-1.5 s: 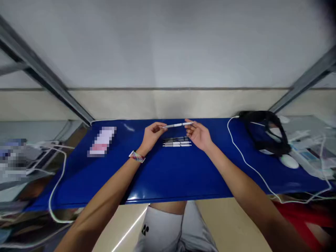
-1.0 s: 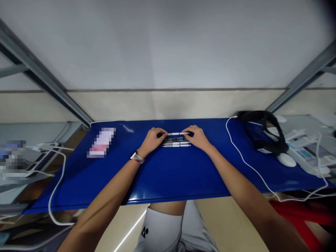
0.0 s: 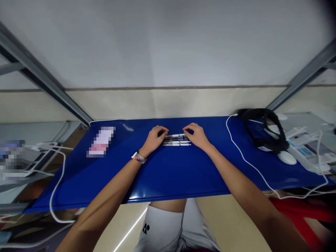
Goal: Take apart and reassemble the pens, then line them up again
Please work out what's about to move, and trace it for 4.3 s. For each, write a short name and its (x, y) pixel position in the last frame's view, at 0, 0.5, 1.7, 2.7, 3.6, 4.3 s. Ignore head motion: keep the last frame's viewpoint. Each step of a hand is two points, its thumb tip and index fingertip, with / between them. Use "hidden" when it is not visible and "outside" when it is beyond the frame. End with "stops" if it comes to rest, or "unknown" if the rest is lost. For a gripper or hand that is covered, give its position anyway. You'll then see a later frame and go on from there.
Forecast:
white pen with grey grip: (176, 145) (176, 145) (176, 145) (176, 150) (177, 129) (177, 129)
left hand: (167, 132)/(169, 133) (164, 128)/(169, 130) (163, 128)/(167, 132) (161, 127)/(164, 130) (169, 130)/(169, 131) (167, 129)/(166, 133)
right hand: (185, 131)/(182, 132) (185, 130)/(180, 129) (183, 132)/(179, 133) (176, 153)/(177, 151) (183, 129)/(183, 128) (184, 128)/(184, 126)

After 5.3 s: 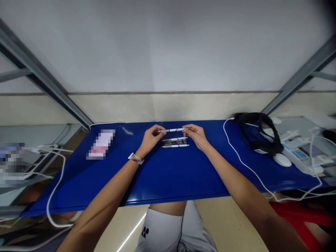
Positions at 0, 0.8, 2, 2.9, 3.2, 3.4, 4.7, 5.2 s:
white pen with grey grip: (174, 130) (175, 130) (179, 128) stops
left hand: (167, 132)/(164, 130) (162, 128)/(163, 137) (163, 130)/(162, 128) (160, 128)/(160, 127) stops
right hand: (183, 130)/(183, 128) (185, 129)/(184, 126) (190, 126)/(190, 124) stops

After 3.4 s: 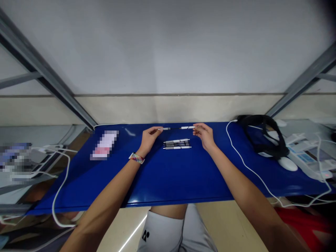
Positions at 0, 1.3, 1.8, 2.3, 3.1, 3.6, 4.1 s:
left hand: (163, 130)/(163, 128) (163, 130)/(163, 128) (163, 130)/(163, 128) (163, 130)/(163, 128) (167, 132)/(168, 135) stops
right hand: (195, 127)/(194, 126) (195, 127)/(195, 125) (195, 127)/(195, 126) (195, 127)/(195, 126) (189, 130)/(189, 128) stops

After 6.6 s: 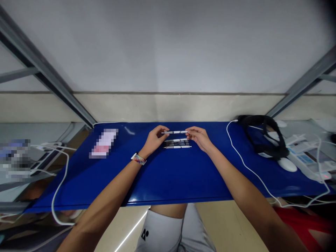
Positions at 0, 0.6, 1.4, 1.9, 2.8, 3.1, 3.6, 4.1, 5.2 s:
right hand: (187, 131)/(187, 130) (188, 130)/(188, 129) (188, 130)/(187, 129) (188, 129)/(188, 129) (189, 130)/(189, 129) (194, 126)/(187, 125) (194, 126)/(189, 124) stops

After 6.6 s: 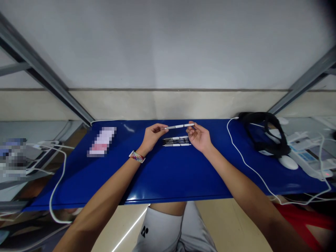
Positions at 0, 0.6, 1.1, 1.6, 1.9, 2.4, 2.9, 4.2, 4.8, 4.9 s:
white pen with grey grip: (180, 126) (177, 129) (176, 135) stops
white pen with grey grip: (177, 145) (177, 145) (177, 145) (177, 145) (177, 145) (177, 145) (177, 145) (175, 148) (177, 135) (177, 134)
left hand: (169, 130)/(167, 127) (168, 131)/(168, 129) (168, 134)/(169, 136) (167, 136)/(168, 137) (168, 134)/(169, 135) (165, 128)/(170, 129) (166, 129)/(170, 133) (161, 128)/(163, 130) (169, 129)/(171, 132) (172, 131)/(172, 132)
right hand: (193, 123)/(191, 122) (186, 129)/(185, 127) (186, 133)/(182, 133) (186, 134)/(183, 135) (186, 133)/(182, 134) (185, 131)/(181, 130) (185, 133)/(180, 132) (177, 150)/(176, 148) (180, 138)/(179, 137) (180, 135)/(180, 135)

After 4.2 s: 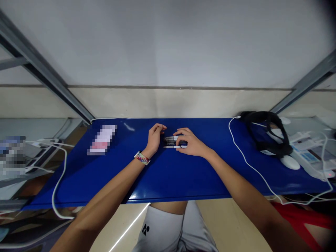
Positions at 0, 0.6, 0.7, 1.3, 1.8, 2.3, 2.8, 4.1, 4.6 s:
white pen with grey grip: (177, 147) (180, 134) (179, 134) (179, 128) (179, 128) (179, 127) (178, 128) (182, 124) (183, 124)
left hand: (162, 127)/(165, 129) (171, 128)/(173, 132) (173, 130)/(174, 131) (171, 129)/(171, 128) (170, 128)/(170, 129) (170, 128)/(170, 127) (167, 124)/(166, 137) (165, 127)/(165, 124) (165, 126)/(164, 123)
right hand: (178, 149)/(177, 147) (181, 137)/(181, 136) (182, 135)/(182, 135) (188, 126)/(188, 128) (188, 127)/(187, 125) (188, 130)/(189, 127) (188, 128)/(188, 125) (194, 124)/(194, 122) (196, 124)/(195, 121)

